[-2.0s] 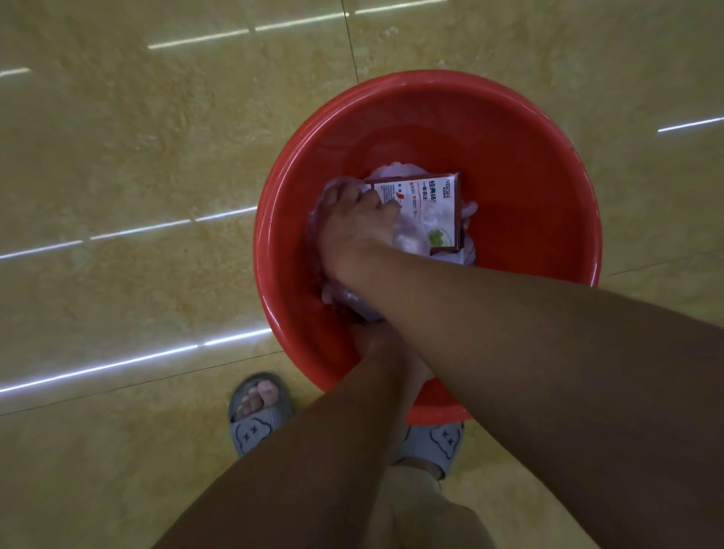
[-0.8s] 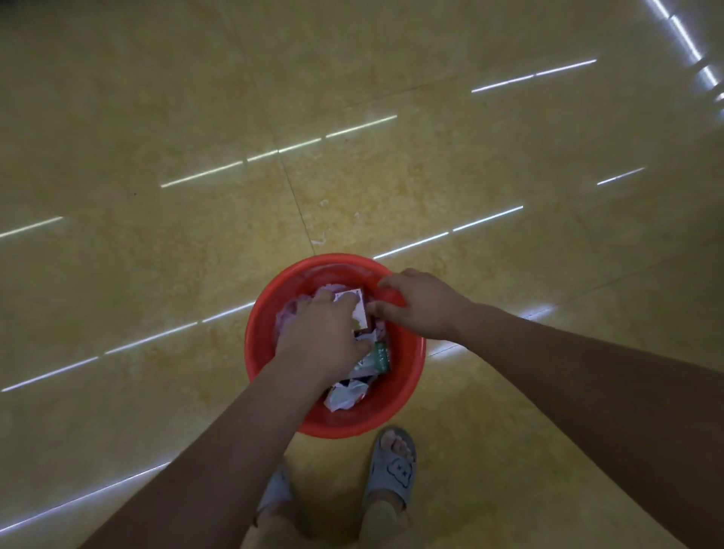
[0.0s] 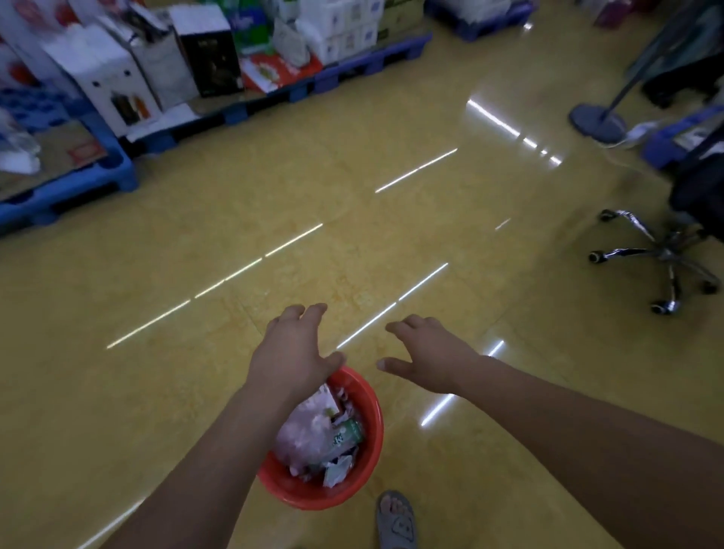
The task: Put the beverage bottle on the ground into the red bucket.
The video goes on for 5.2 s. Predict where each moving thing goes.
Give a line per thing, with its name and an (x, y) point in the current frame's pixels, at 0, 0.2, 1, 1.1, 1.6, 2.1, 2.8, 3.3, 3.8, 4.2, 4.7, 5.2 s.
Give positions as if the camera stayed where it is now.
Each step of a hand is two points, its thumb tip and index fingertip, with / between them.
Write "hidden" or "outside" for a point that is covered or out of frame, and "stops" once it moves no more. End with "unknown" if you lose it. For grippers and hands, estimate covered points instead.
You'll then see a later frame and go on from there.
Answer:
left hand: (346, 355)/(322, 299) (334, 347)/(315, 275) outside unknown
right hand: (377, 363)/(386, 323) (386, 355)/(404, 305) outside unknown

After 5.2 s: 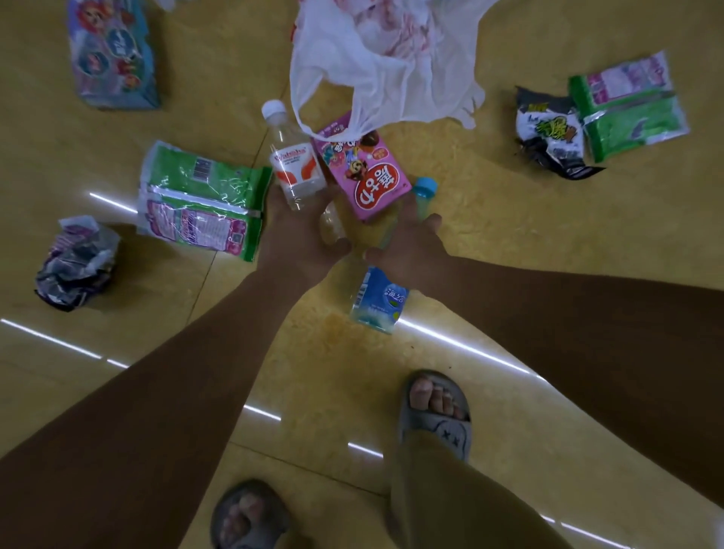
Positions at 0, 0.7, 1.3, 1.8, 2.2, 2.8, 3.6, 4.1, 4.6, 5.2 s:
clear bottle with red and white label: (302, 175) outside hidden hidden hidden hidden hidden hidden hidden hidden
bottle with blue cap and label: (390, 266) (475, 203) hidden hidden hidden hidden hidden hidden hidden hidden
left hand: (349, 248)/(338, 188) (227, 209)/outside unknown
right hand: (365, 252)/(408, 193) (389, 206)/outside unknown

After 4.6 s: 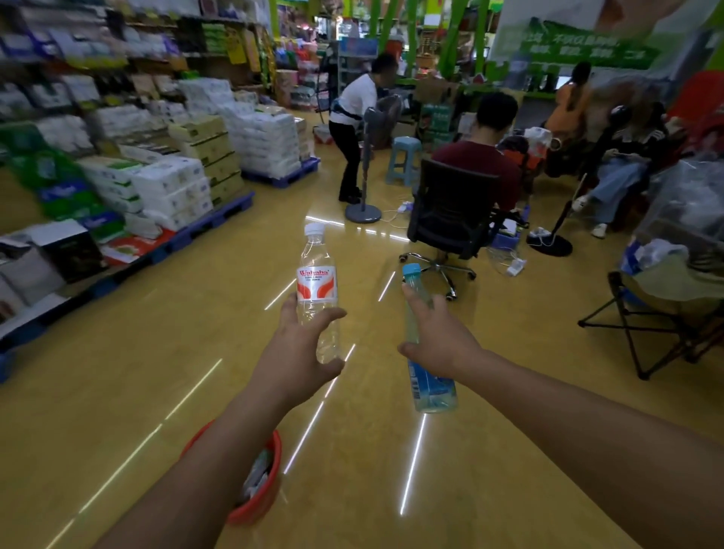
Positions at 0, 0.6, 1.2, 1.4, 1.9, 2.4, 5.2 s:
clear bottle with red and white label: (318, 291) (221, 280) (145, 315) (135, 334) (135, 379) (182, 422) hidden
bottle with blue cap and label: (427, 343) (309, 293) (232, 298) (218, 315) (187, 356) (209, 399) (193, 449)
left hand: (343, 364)/(345, 312) (252, 332)/(248, 292) (184, 355)/(175, 323) (171, 372)/(163, 341) (163, 403)/(156, 382) (205, 435)/(160, 424) unknown
right hand: (400, 345)/(408, 282) (294, 304)/(290, 259) (221, 317)/(211, 277) (210, 334)/(198, 294) (185, 371)/(185, 328) (209, 409)/(205, 384) (203, 447)/(191, 443)

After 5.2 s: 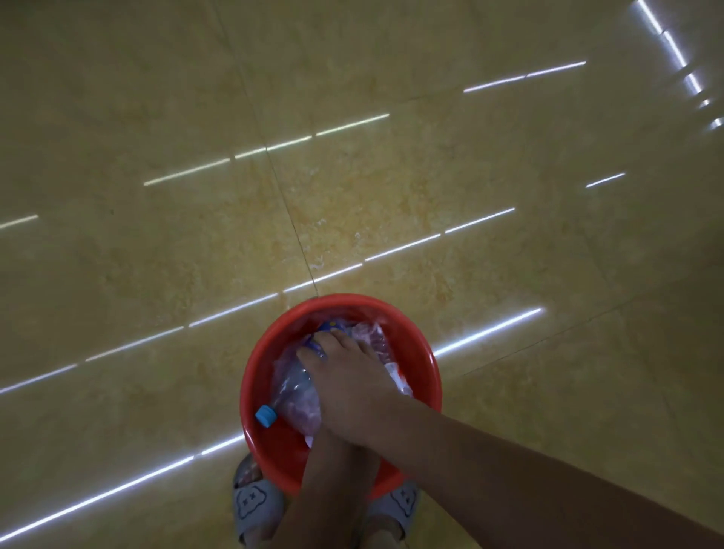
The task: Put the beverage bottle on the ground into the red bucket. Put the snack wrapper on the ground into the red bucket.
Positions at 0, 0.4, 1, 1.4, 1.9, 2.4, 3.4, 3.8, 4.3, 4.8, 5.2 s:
bottle with blue cap and label: (296, 379) (309, 394) (309, 394) (309, 394) (309, 394) hidden hidden hidden hidden hidden hidden
right hand: (316, 382)/(302, 343) (357, 333)/(347, 276) outside unknown

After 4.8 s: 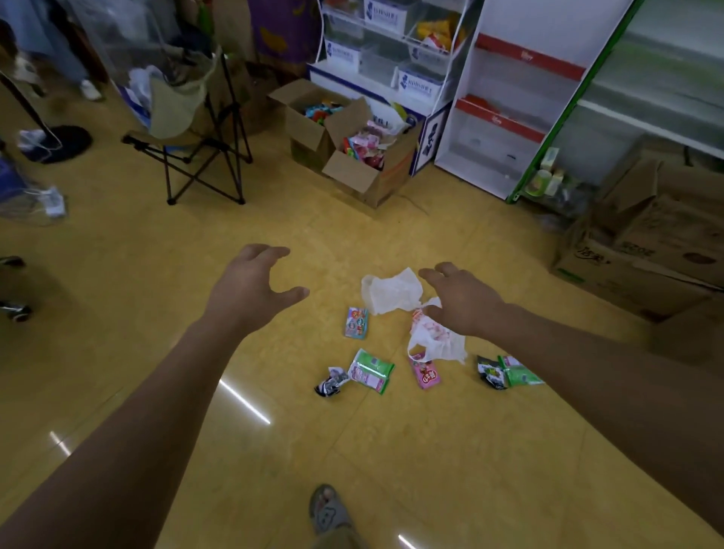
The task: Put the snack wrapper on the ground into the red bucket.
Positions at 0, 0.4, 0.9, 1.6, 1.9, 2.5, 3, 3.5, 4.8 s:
crumpled black and white snack wrapper: (331, 383) (331, 383) (331, 383) (331, 383) (336, 379) (338, 389) (322, 339) (276, 299) (29, 259)
green and white snack wrapper: (371, 370) (371, 370) (371, 370) (371, 370) (363, 371) (363, 377) (349, 331) (310, 290) (120, 210)
left hand: (306, 290)/(286, 247) (318, 282)/(302, 249) (336, 315)/(320, 292) (344, 375)/(330, 358) (345, 387)/(330, 363) (340, 390)/(338, 384) (322, 344)/(322, 331) (270, 305)/(272, 287) outside
right hand: (426, 308)/(423, 268) (405, 299)/(402, 269) (389, 320)/(385, 297) (369, 367)/(367, 348) (366, 384)/(363, 356) (372, 384)/(361, 367) (361, 339)/(347, 321) (328, 297)/(305, 275) (167, 198)/(89, 182)

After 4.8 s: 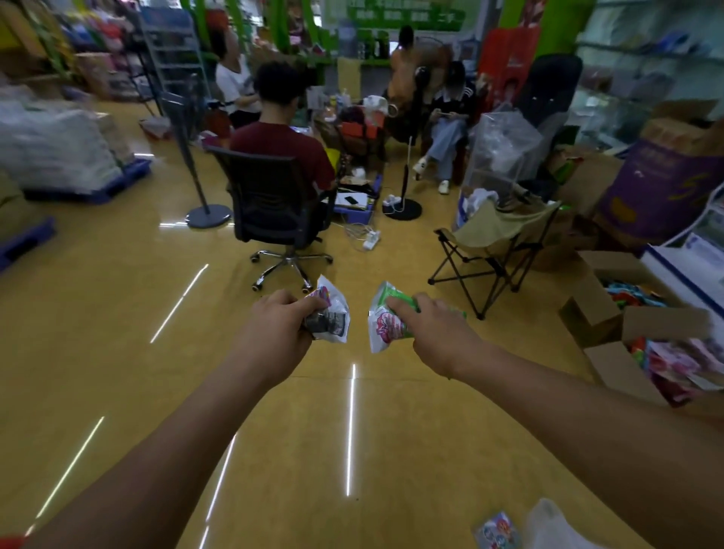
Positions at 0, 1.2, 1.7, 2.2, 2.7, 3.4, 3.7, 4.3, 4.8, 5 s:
crumpled black and white snack wrapper: (327, 314) outside outside outside outside outside outside outside outside outside
green and white snack wrapper: (391, 317) outside outside outside outside outside outside outside outside outside
left hand: (304, 329)/(324, 301) outside outside outside outside outside outside outside outside outside
right hand: (424, 334)/(390, 295) (14, 396)/outside outside outside outside outside outside outside outside outside

